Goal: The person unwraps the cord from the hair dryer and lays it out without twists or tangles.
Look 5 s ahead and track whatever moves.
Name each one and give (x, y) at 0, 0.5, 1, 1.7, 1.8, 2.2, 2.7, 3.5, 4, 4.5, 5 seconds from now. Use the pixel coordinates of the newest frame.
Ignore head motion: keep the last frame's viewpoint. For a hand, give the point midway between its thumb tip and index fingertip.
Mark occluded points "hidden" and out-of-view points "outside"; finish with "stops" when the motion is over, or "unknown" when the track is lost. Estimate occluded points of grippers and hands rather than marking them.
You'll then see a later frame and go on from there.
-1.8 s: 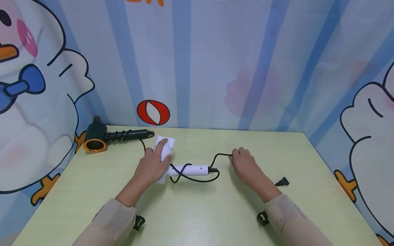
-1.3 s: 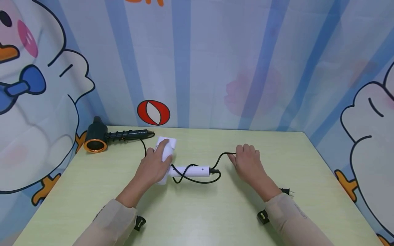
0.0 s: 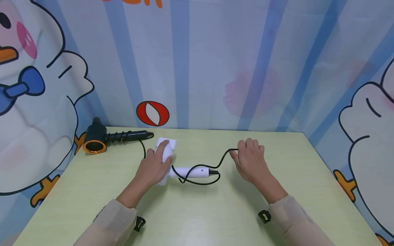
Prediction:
right hand: (233, 151) (233, 152) (232, 160) (229, 169) (229, 169) (230, 171) (230, 174) (232, 171) (235, 166) (235, 163) (236, 161)

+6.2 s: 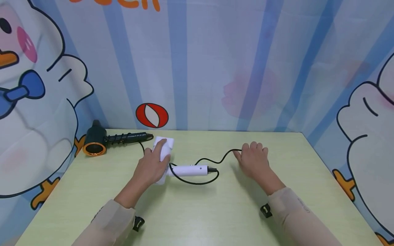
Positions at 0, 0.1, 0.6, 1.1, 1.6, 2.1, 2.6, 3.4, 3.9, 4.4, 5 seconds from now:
white hair dryer with black cord: (171, 169) (170, 170) (171, 171) (172, 171) (171, 171) (169, 170) (167, 169) (166, 167) (164, 167) (162, 167) (160, 166)
left hand: (169, 145) (169, 146) (170, 147) (170, 147) (169, 147) (167, 147) (166, 146) (164, 144) (162, 145) (160, 144) (158, 144)
right hand: (237, 153) (237, 152) (238, 149) (240, 150) (242, 149) (245, 152) (245, 156) (240, 167) (252, 162) (258, 162) (268, 164)

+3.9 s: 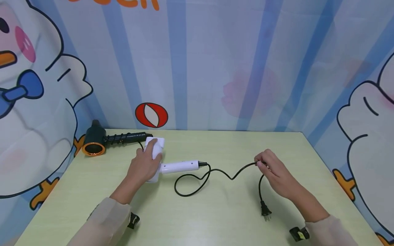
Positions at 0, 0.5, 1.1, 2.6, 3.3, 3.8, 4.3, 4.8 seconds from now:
white hair dryer with black cord: (163, 167) (162, 167) (160, 166) (144, 175) (173, 167) (182, 156) (175, 148) (174, 147)
left hand: (161, 144) (159, 144) (158, 144) (146, 151) (172, 144) (180, 137) (175, 132) (174, 130)
right hand: (252, 161) (258, 162) (268, 164) (289, 160) (288, 148) (289, 142) (290, 137) (290, 134)

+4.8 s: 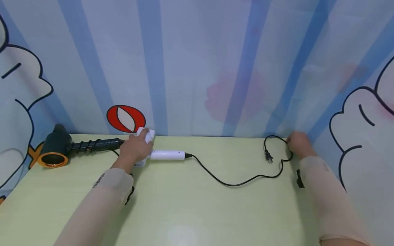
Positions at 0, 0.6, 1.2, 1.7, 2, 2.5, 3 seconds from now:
white hair dryer with black cord: (153, 154) (154, 154) (153, 154) (148, 156) (146, 156) stops
right hand: (280, 140) (272, 153) (274, 167) (281, 168) (287, 162) (290, 158) (289, 153)

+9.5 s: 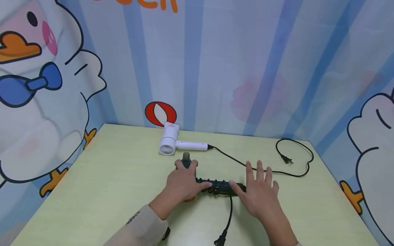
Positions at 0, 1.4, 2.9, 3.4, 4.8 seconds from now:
dark green and orange hair dryer with cord: (198, 182) (199, 182) (194, 180) (187, 179) (178, 181)
left hand: (202, 168) (203, 168) (193, 161) (187, 158) (181, 158)
right hand: (235, 167) (224, 214) (225, 225) (250, 214) (252, 185)

